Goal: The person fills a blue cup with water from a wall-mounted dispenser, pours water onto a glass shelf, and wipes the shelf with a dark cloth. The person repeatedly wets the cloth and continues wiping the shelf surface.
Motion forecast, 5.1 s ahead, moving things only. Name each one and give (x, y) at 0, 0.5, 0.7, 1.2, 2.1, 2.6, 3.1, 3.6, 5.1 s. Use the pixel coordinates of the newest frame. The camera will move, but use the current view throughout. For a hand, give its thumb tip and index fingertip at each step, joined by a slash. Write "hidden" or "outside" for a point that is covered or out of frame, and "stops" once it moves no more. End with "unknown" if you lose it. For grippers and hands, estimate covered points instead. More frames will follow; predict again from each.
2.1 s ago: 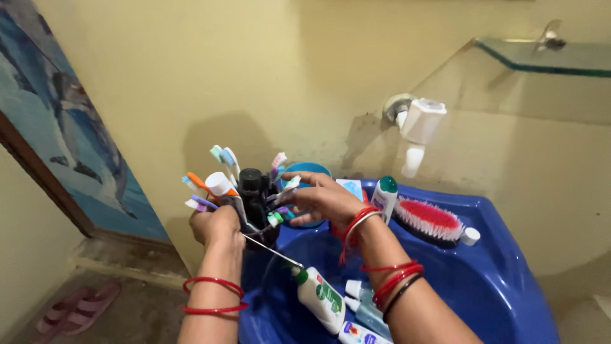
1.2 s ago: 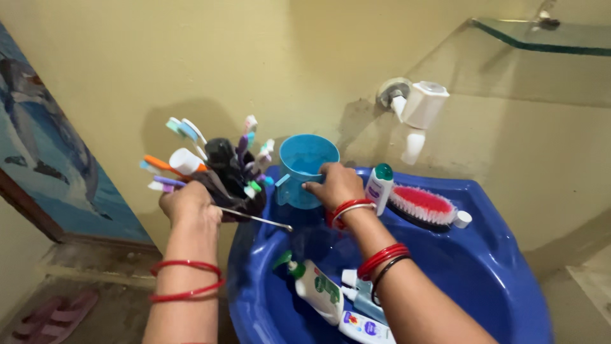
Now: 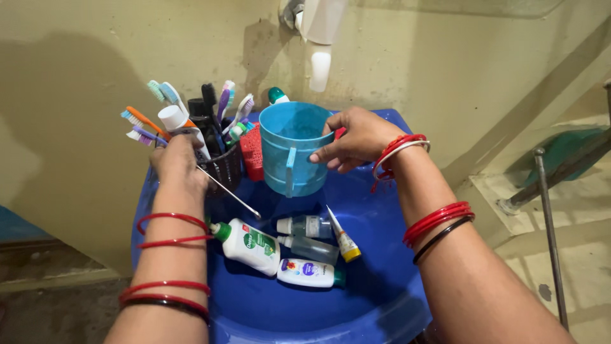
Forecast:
blue plastic mug: (295, 148) (293, 147) (292, 152) (295, 146) (286, 136) (289, 149) (308, 147) (318, 140) (316, 143)
dark holder with toothbrushes: (212, 161) (208, 169) (210, 164) (203, 149) (209, 149) stops
white plastic tap knob: (324, 18) (324, 18) (324, 18) (324, 18) (324, 18) (324, 18) (332, 14) (347, 22) (339, 27)
left hand: (197, 140)/(186, 129) (194, 136)/(166, 131) (190, 137)/(170, 134) (191, 141)/(171, 136) (237, 100)/(253, 110) (269, 124)/(289, 131) (302, 113)/(318, 128) (304, 115)/(317, 125) (300, 117)/(312, 125)
right hand: (314, 158)/(328, 150) (307, 159)/(326, 151) (304, 162)/(322, 154) (307, 154)/(323, 148) (307, 151)/(317, 139) (321, 146)/(317, 135) (295, 18)/outside (318, 17)/(317, 1) (328, 32)/(317, 9)

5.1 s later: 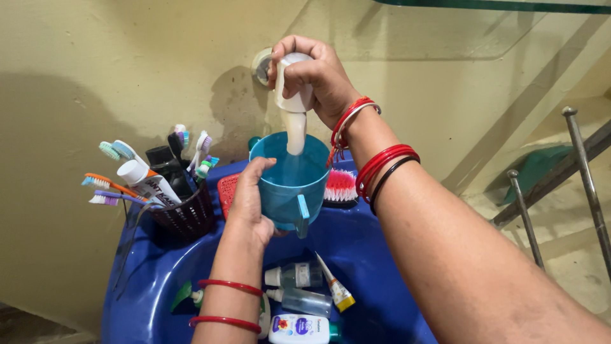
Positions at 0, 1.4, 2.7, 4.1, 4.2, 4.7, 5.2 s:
left hand: (271, 158)/(284, 163) (272, 162)/(285, 168) (268, 166)/(282, 169) (269, 168)/(281, 171) (269, 167)/(283, 171) (268, 166)/(283, 170) (269, 175)/(281, 176)

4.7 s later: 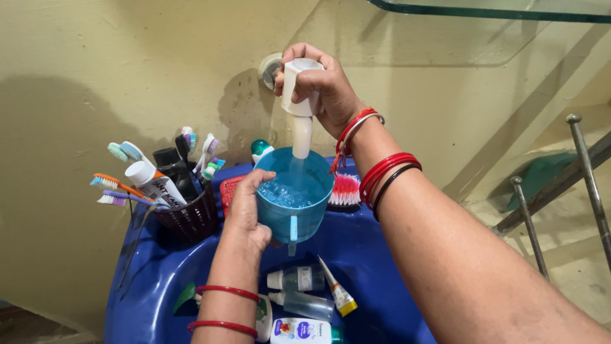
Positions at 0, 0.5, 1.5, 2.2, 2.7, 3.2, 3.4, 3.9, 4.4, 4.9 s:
blue plastic mug: (293, 195) (294, 195) (298, 193) (294, 200) (296, 200) (314, 205) (338, 208) (455, 208) (501, 197) (495, 189)
left hand: (272, 169)/(286, 172) (273, 177)/(284, 179) (276, 185)/(281, 183) (274, 189)/(282, 185) (274, 188)/(279, 187) (291, 192)/(297, 190) (320, 197)/(324, 195) (435, 197)/(429, 192) (494, 178)/(479, 182) (491, 169)/(474, 174)
right hand: (300, 91)/(285, 62) (301, 91)/(285, 62) (284, 84)/(276, 61) (270, 86)/(275, 59) (270, 84)/(306, 66) (274, 84)/(306, 79) (326, 137)/(338, 110) (471, 234)/(473, 231) (534, 224)/(513, 213) (527, 216)/(508, 202)

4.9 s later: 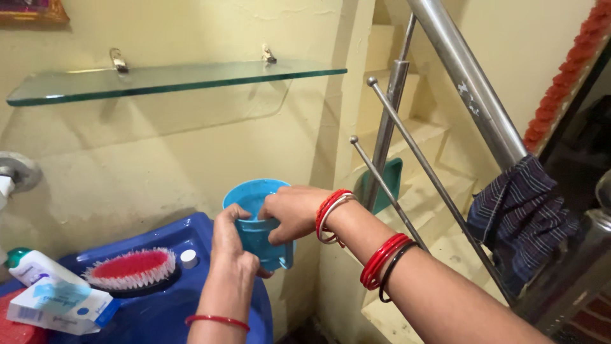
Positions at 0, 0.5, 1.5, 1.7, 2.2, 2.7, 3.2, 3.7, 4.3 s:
blue plastic mug: (259, 224) (281, 214) (362, 186) (396, 171) (418, 56) (338, 32) (315, 45) (320, 46) (340, 51)
left hand: (247, 208)/(252, 212) (268, 199)/(278, 204) (350, 175)/(343, 183) (384, 150)/(378, 165) (335, 32)/(329, 79) (250, 98)/(239, 101) (268, 94)/(263, 97) (294, 86)/(290, 86) (313, 90)/(309, 87)
right hand: (277, 241)/(272, 230) (298, 231)/(286, 214) (366, 205)/(387, 174) (402, 191)/(416, 165) (423, 46)/(420, 36) (331, 21)/(334, 6) (310, 40)/(310, 16) (315, 37)/(316, 19) (335, 46)/(337, 24)

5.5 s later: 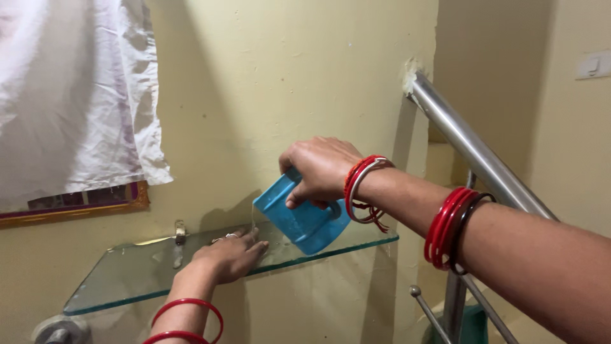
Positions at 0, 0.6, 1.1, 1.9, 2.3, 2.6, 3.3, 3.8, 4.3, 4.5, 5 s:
blue plastic mug: (301, 212) (240, 217) (207, 220) (207, 223) (199, 225) (192, 228) (278, 215) (339, 203) (377, 201) (386, 201) (404, 202)
left hand: (262, 244)/(253, 229) (214, 257)/(209, 263) (162, 251)/(131, 248) (86, 266)/(99, 267) (102, 259)/(96, 286) (97, 266)/(78, 283) (274, 251)/(270, 241) (313, 230)/(307, 217) (339, 226)/(325, 213) (366, 236)/(364, 230) (367, 249)/(384, 244)
right hand: (293, 206)/(293, 181) (231, 211)/(231, 187) (198, 215)/(198, 188) (197, 215)/(198, 184) (186, 219)/(187, 188) (180, 220)/(181, 190) (267, 207)/(266, 178) (328, 199)/(327, 173) (367, 196)/(365, 171) (374, 197)/(371, 168) (392, 194)/(390, 167)

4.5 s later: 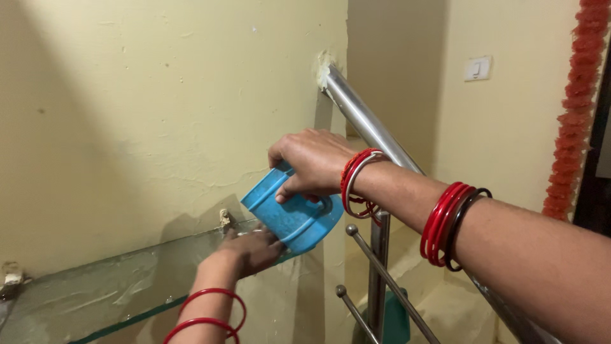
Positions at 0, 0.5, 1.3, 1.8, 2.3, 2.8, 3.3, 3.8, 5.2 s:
blue plastic mug: (290, 208) (312, 207) (258, 211) (207, 224) (212, 209) (133, 230) (120, 221) stops
left hand: (284, 244)/(284, 236) (286, 257)/(305, 249) (201, 263)/(206, 240) (143, 269)/(126, 256) (166, 260)/(166, 244) (95, 288)/(91, 275) (113, 282)/(91, 286) (166, 281)/(96, 285) (232, 282)/(219, 227)
right hand: (281, 203)/(277, 169) (301, 197)/(299, 165) (242, 202)/(240, 166) (191, 218)/(188, 184) (199, 200)/(203, 173) (137, 214)/(158, 195) (140, 295)/(181, 206) (295, 240)/(276, 219) (248, 235)/(267, 222)

